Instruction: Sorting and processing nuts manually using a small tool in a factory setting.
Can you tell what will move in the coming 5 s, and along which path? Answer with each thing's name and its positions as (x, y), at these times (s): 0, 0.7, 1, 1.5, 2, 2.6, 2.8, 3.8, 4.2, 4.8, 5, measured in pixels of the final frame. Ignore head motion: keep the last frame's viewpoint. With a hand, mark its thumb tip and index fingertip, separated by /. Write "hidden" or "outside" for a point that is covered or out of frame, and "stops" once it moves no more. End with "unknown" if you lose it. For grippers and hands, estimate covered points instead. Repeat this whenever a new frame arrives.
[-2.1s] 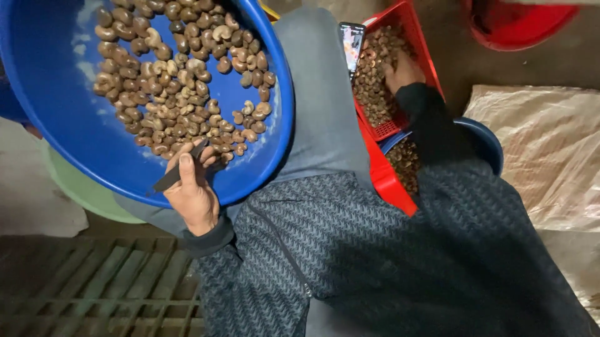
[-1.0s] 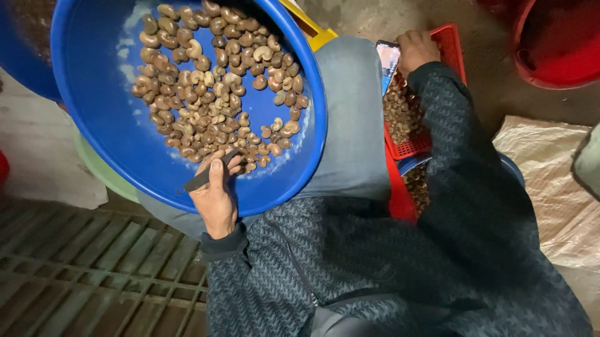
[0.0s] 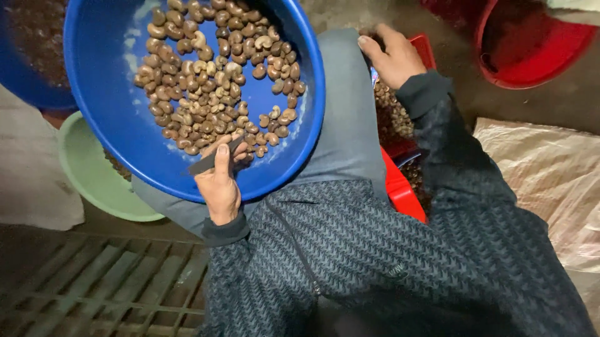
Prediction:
small dark knife: (216, 156) (212, 163) (210, 164) (206, 167) (204, 165) (201, 167) stops
handful of cashew nuts: hidden hidden (252, 68) (237, 138) stops
left hand: (223, 150)/(225, 139) (221, 155)/(226, 143) (217, 154)/(220, 141) (213, 156)/(217, 139) (210, 154)/(213, 140) (208, 156)/(211, 141) (205, 157)/(209, 141) stops
right hand: (362, 44)/(366, 41) (248, 74)/(245, 64) (254, 85)/(249, 74) (234, 142)/(231, 132) (232, 142)/(228, 128) (229, 144)/(223, 124) (227, 145)/(223, 125) (227, 147)/(228, 129) (229, 143)/(231, 129) stops

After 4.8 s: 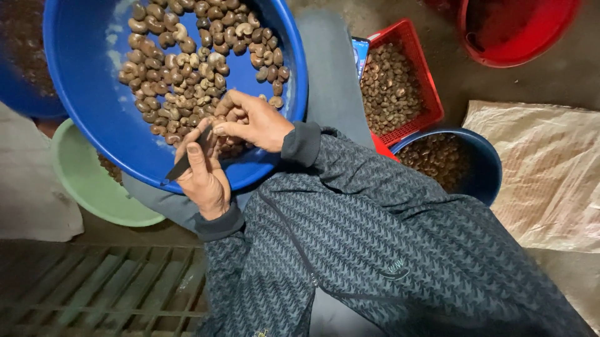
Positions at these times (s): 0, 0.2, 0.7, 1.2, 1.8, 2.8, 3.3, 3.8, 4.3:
left hand: (190, 147)/(194, 131) (190, 146)/(196, 131) (196, 146)/(201, 130) (199, 145)/(204, 128) (187, 144)/(196, 127) (196, 148)/(203, 136) stops
right hand: (220, 125)/(217, 114) (218, 127)/(215, 112) (225, 131)/(220, 115) (226, 127)/(219, 113) (222, 121)/(216, 116) (225, 137)/(217, 119) stops

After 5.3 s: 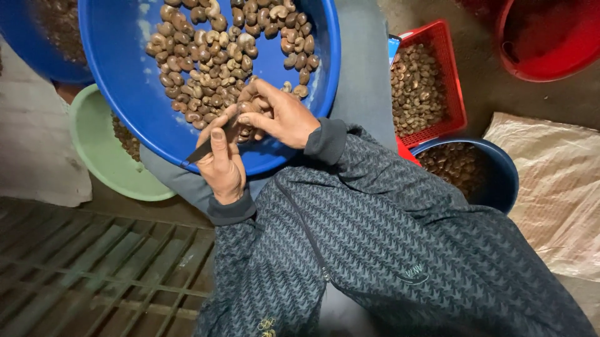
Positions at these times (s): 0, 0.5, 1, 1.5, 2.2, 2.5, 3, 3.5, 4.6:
small dark knife: (210, 142) (212, 142) (210, 139) (218, 138) (232, 131) (233, 136) (233, 123) (232, 125) (216, 137)
handful of cashew nuts: (249, 109) (250, 109) (322, 70) (428, 76) hidden hidden hidden hidden hidden
handful of cashew nuts: hidden hidden hidden hidden hidden hidden hidden (275, 9) (248, 101)
left hand: (216, 132)/(224, 116) (217, 132)/(226, 117) (216, 131)/(222, 117) (224, 127)/(231, 116) (231, 124)/(239, 111) (232, 128)/(242, 116) (238, 116)/(252, 108) (245, 120)/(249, 107) (224, 125)/(229, 107)
right hand: (246, 115)/(243, 99) (245, 117)/(243, 101) (309, 80)/(310, 59) (417, 84)/(426, 55) (273, 336)/outside (293, 322)/(277, 314) (291, 49)/(272, 35) (275, 27)/(277, 23) (251, 109)/(247, 100)

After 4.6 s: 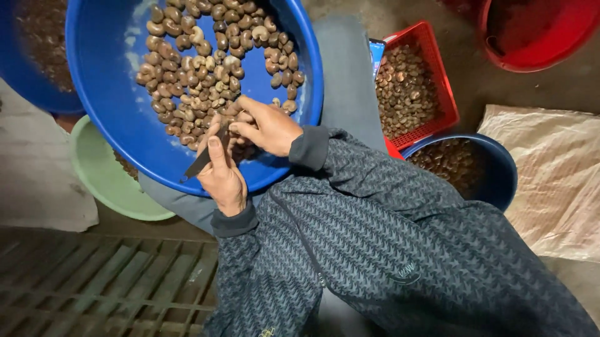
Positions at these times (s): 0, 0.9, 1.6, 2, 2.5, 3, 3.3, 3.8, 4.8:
small dark knife: (206, 153) (204, 156) (204, 159) (204, 160) (207, 154) (218, 148) (224, 149) (227, 146) (230, 148)
handful of cashew nuts: (234, 115) (235, 116) (233, 120) (233, 126) (393, 20) (414, 71) hidden hidden hidden
left hand: (213, 141)/(217, 123) (211, 143)/(213, 127) (213, 145)/(217, 130) (211, 147)/(218, 132) (213, 144)/(218, 131) (225, 140)/(229, 128) (231, 140)/(235, 130) (236, 136)/(238, 128) (239, 139)/(241, 130)
right hand: (237, 123)/(233, 115) (236, 124)/(230, 110) (233, 125)/(225, 108) (237, 130)/(229, 116) (369, 26)/(378, 2) (411, 76)/(420, 61) (390, 65)/(394, 39) (380, 68)/(386, 33) (398, 60)/(391, 35)

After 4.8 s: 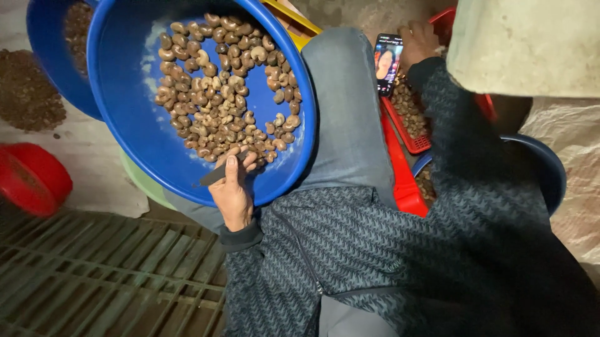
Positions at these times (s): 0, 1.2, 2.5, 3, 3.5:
small dark knife: (224, 168) (219, 173) (211, 181) stops
left hand: (232, 160)/(236, 149) (227, 166)/(232, 153) (216, 169)/(223, 153) (219, 169)/(226, 155) (215, 169)/(221, 155)
right hand: (410, 56)/(401, 29) (250, 90)/(240, 84) (239, 159)/(227, 139) (238, 159)/(224, 140) (236, 162)/(225, 145)

